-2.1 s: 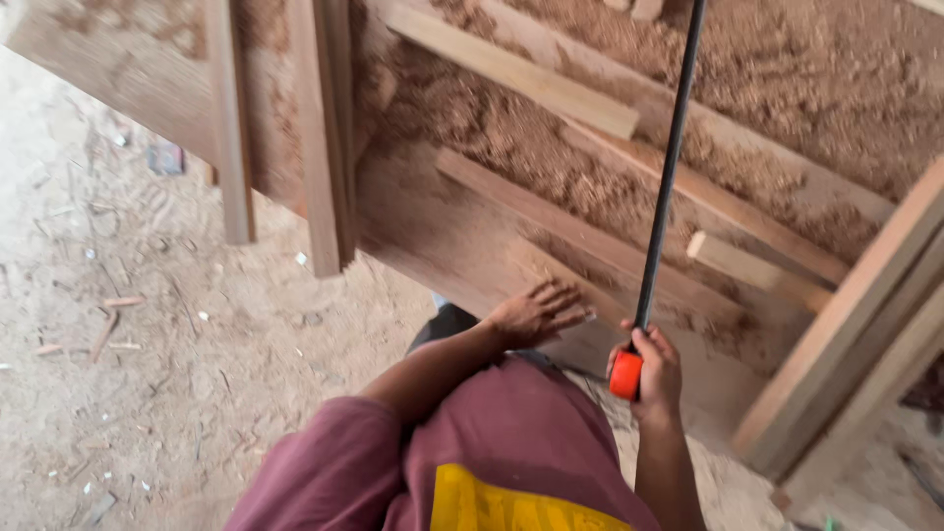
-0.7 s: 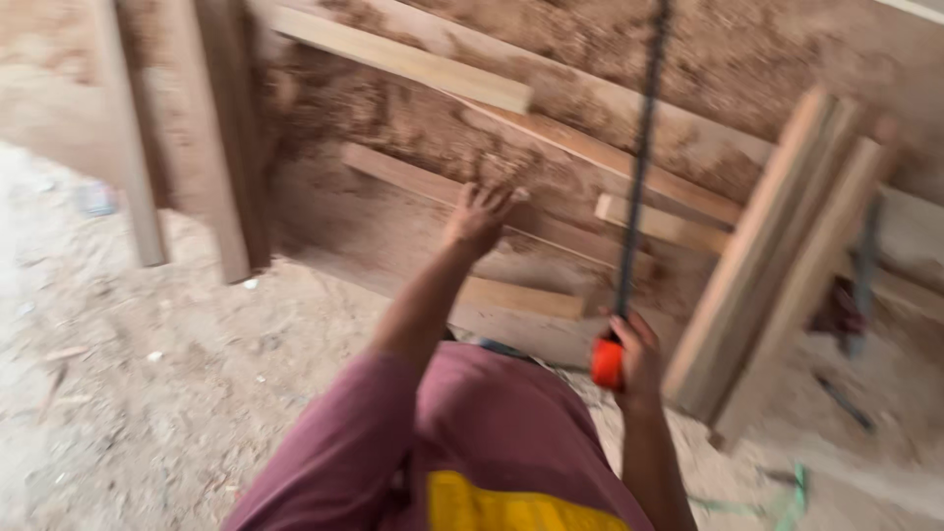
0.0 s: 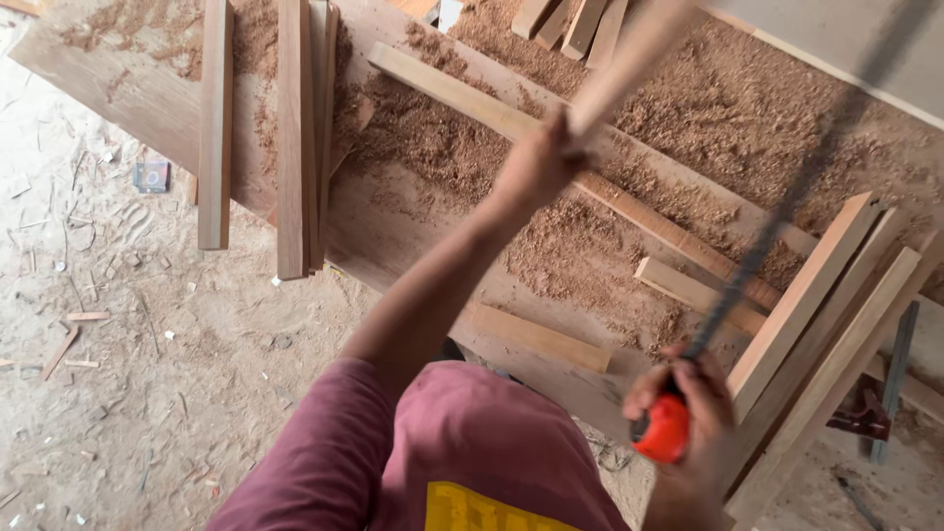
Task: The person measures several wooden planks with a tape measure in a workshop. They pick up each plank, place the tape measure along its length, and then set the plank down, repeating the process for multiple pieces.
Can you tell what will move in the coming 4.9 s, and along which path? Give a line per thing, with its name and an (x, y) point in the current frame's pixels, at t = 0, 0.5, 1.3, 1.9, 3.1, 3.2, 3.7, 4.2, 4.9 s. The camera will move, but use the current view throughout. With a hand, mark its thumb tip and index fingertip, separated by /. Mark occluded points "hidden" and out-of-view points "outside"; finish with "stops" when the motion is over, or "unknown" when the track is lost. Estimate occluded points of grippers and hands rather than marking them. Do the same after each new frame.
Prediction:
orange tape measure: (662, 429) (558, 387) (532, 396) (531, 451) (519, 445) (518, 444) (516, 437) (514, 423) (515, 417)
long reddish-brown plank: (597, 96) (491, 200) (491, 210) (502, 243) (500, 239) (500, 237) (498, 237) (499, 234) (501, 225)
left hand: (603, 140)/(581, 119) (495, 180)/(502, 191) (518, 235)/(478, 213) (507, 247)/(466, 219) (505, 242)/(478, 224) (505, 242)/(479, 224) (506, 241)/(481, 226) (506, 241)/(477, 226) (511, 238)/(494, 229)
right hand: (693, 371)/(669, 354) (556, 335)/(541, 331) (529, 349)/(518, 350) (528, 402)/(518, 414) (526, 399)/(518, 416) (525, 399)/(519, 417) (526, 386)/(517, 398) (523, 376)/(512, 380) (523, 366)/(511, 376)

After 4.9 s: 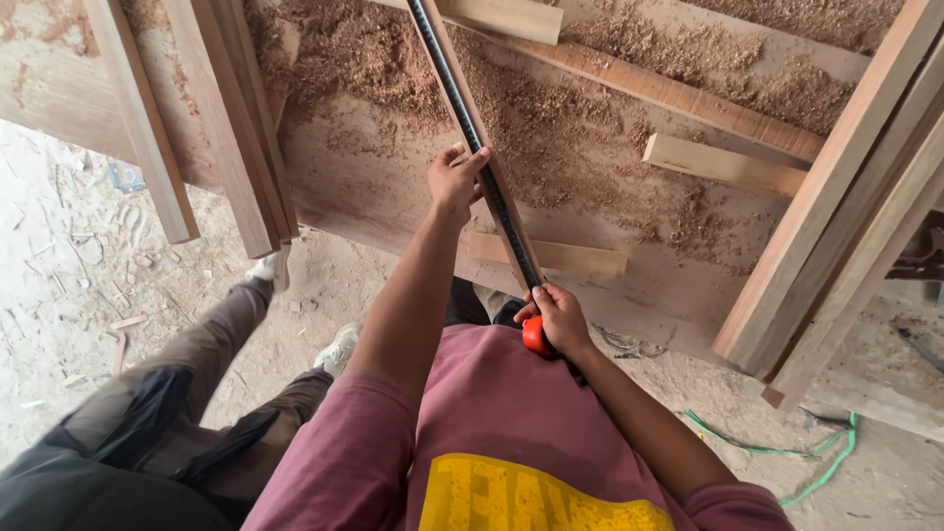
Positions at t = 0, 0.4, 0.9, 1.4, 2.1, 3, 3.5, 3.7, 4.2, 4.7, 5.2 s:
orange tape measure: (535, 336) (538, 337) (532, 337) (536, 336) (540, 337) (542, 319) (570, 310) (570, 304) (566, 280) (538, 271) (510, 262)
long reddish-brown plank: (474, 133) (479, 145) (476, 140) (478, 143) (481, 145) (451, 100) (427, 168) (424, 141) (32, 46) outside outside
left hand: (489, 145)/(470, 140) (489, 148)/(470, 141) (488, 148)/(467, 140) (488, 149)/(481, 150) (499, 176)/(468, 157) (472, 146)/(467, 152) (436, 215)/(435, 198) (434, 216)/(428, 186) (78, 108)/(36, 97) (21, 43)/outside (199, 146)/(143, 118)
right hand: (534, 283)/(524, 296) (534, 287)/(521, 295) (529, 285)/(519, 295) (530, 289)/(519, 297) (530, 298)/(519, 296) (538, 270)/(526, 278) (579, 270)/(577, 261) (577, 264)/(576, 252) (572, 239)/(580, 226) (542, 202)/(565, 193) (525, 210)/(548, 208)

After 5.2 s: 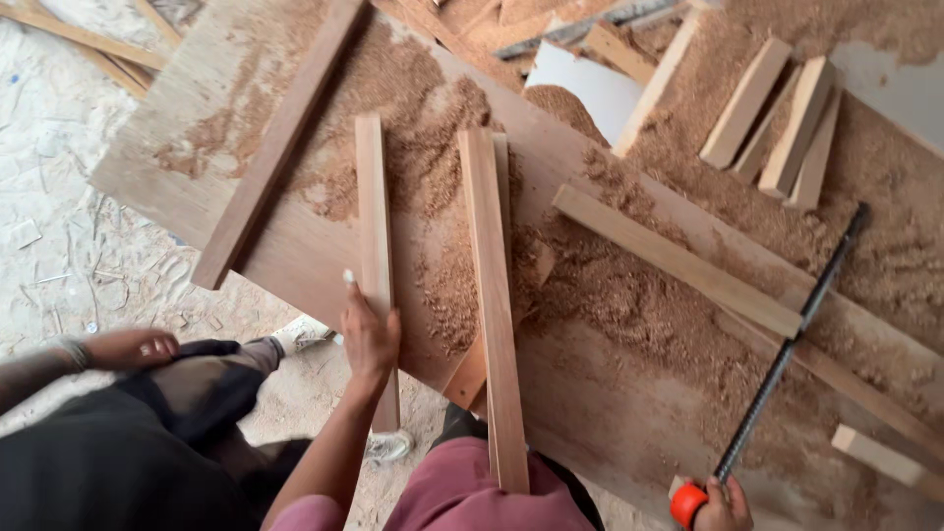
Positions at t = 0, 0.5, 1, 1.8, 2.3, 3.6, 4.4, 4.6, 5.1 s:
orange tape measure: (687, 503) (677, 508) (667, 493) (671, 481) (651, 473) outside outside outside outside
medium-length pale plank: (677, 261) (677, 261) (677, 261) (677, 261) (677, 261) (682, 403) (702, 345) stops
long light-brown plank: (376, 268) (420, 217) (419, 230) (419, 230) (419, 230) (419, 230) (419, 230) (419, 230) hidden
stack of long brown planks: (493, 302) (493, 302) (483, 297) (449, 263) (457, 234) (450, 255) stops
left hand: (396, 315)/(354, 280) (415, 262)/(380, 218) (458, 393)/(463, 413) (381, 411)/(367, 364) (312, 412)/(364, 393) (654, 461)/(679, 418) (686, 373)/(657, 348) (677, 361)/(668, 359) (687, 383)/(651, 368)
right hand: (714, 461)/(727, 456) (705, 474)/(714, 464) (696, 464)/(704, 451) (696, 453)/(700, 440) (673, 442)/(676, 429) (780, 522)/(770, 501) outside/(747, 511) (742, 527)/(722, 507) (721, 529)/(707, 513)

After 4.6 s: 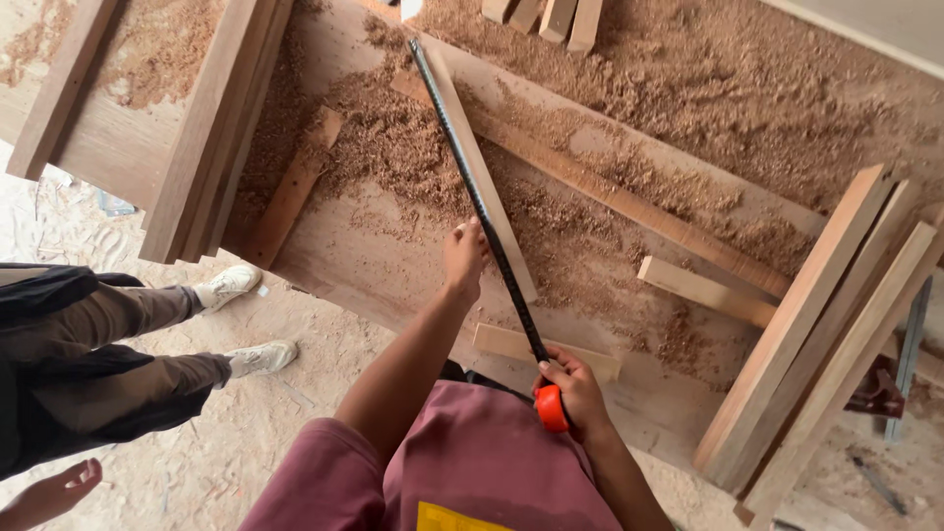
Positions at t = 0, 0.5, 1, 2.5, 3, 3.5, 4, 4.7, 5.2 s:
orange tape measure: (552, 407) (544, 418) (544, 419) (589, 394) (630, 417) (643, 446) (649, 458) (634, 475) (639, 444)
short pale wood block: (546, 353) (546, 353) (546, 353) (546, 353) (546, 353) (546, 353) (614, 375) (559, 235) (559, 235)
short pale wood block: (708, 292) (708, 292) (708, 292) (708, 292) (708, 292) (708, 292) (708, 292) (682, 288) (589, 229)
medium-length pale plank: (478, 174) (474, 173) (477, 181) (474, 175) (634, 189) (759, 251) stops
left hand: (475, 214)/(482, 222) (494, 238)/(468, 233) (504, 234)/(476, 227) (520, 250)/(469, 220) (630, 299)/(605, 254) (638, 348)/(633, 292) (574, 387)/(593, 347) (644, 290)/(670, 264) (514, 239)/(506, 228)
right hand: (542, 362)/(532, 351) (541, 378)/(533, 369) (543, 375)/(535, 369) (602, 355)/(601, 341) (657, 393)/(669, 372) (676, 418)/(682, 399) (683, 427)/(689, 409) (668, 448)/(679, 426) (668, 414)/(678, 388)

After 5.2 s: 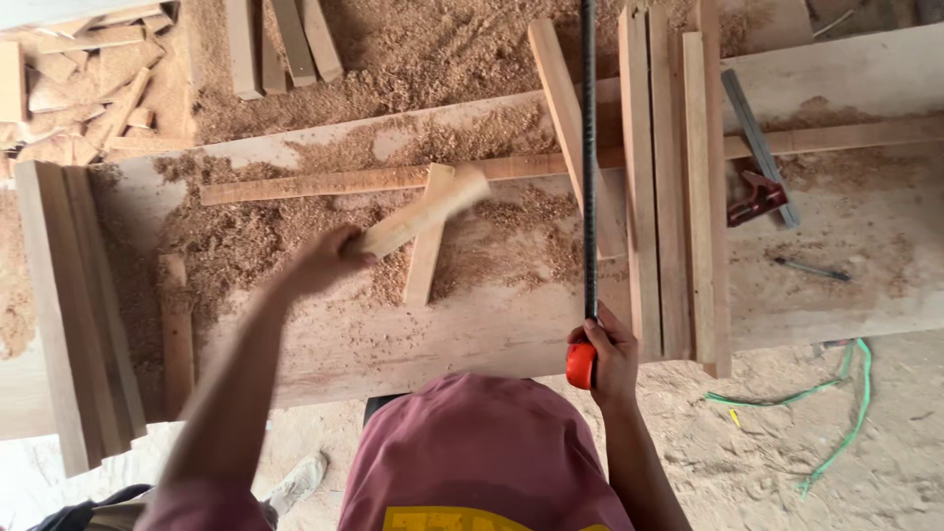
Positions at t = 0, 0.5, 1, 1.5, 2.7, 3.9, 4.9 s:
orange tape measure: (581, 364) (588, 390) (626, 447) (602, 400) (405, 410) (402, 441) (439, 420)
short pale wood block: (420, 215) (430, 233) stops
long pale plank: (639, 184) (639, 184) (644, 177) (494, 224) (288, 247) (329, 280) (340, 234)
left hand: (373, 262)/(365, 256) (566, 293)/(539, 263) (660, 304)/(603, 260) (488, 302)/(501, 298) (361, 318)/(349, 289) (389, 371)/(363, 292) (367, 295)/(381, 296)
right hand: (588, 324)/(587, 296) (607, 351)/(612, 325) (651, 411)/(657, 386) (605, 356)/(599, 328) (392, 371)/(386, 362) (395, 402)/(389, 400) (426, 381)/(420, 381)

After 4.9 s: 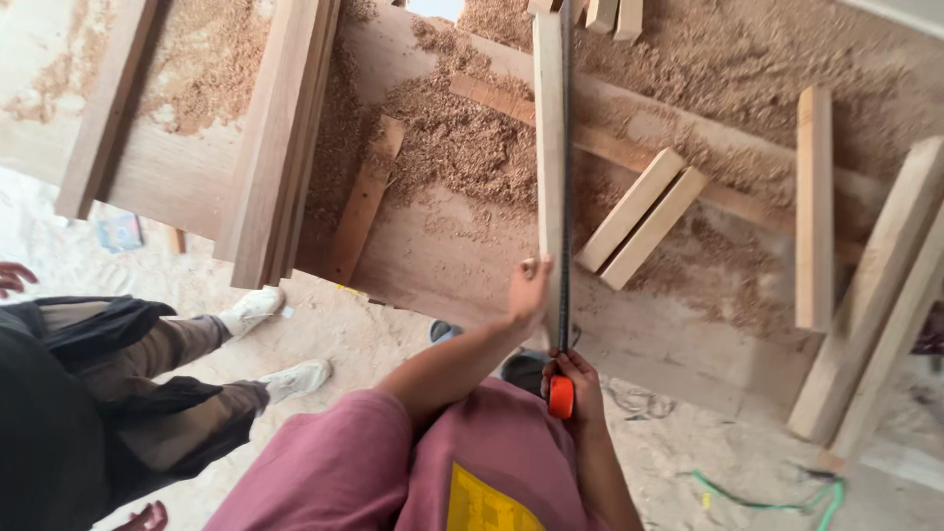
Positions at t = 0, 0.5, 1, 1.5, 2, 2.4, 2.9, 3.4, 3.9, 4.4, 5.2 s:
orange tape measure: (561, 397) (593, 365) (610, 366) (542, 366) (539, 375) (561, 391) (559, 385) (618, 414) (729, 522) outside (657, 405)
long pale plank: (552, 184) (512, 194) (281, 110) (163, 62) (165, 53) (155, 102) (152, 100) (145, 72) stops
long dark-brown plank: (867, 288) (867, 288) (867, 288) (867, 288) (867, 288) (867, 288) (867, 288) (867, 288) (867, 288) outside (640, 189)
left hand: (545, 251)/(540, 257) (505, 288)/(487, 263) (287, 288)/(275, 247) (167, 159)/(128, 133) (160, 166)/(103, 150) (34, 148)/outside (99, 199)/(88, 195) (315, 187)/(315, 186) (807, 322)/(744, 275) (805, 405)/(775, 364) (551, 303)/(538, 302)
right hand: (562, 356)/(554, 353) (600, 329)/(599, 311) (611, 328)/(605, 310) (547, 326)/(549, 307) (547, 337)/(553, 320) (566, 353)/(571, 339) (565, 349)/(568, 331) (633, 382)/(639, 361) (769, 509)/(771, 490) (745, 522)/(745, 501) (668, 361)/(665, 331)

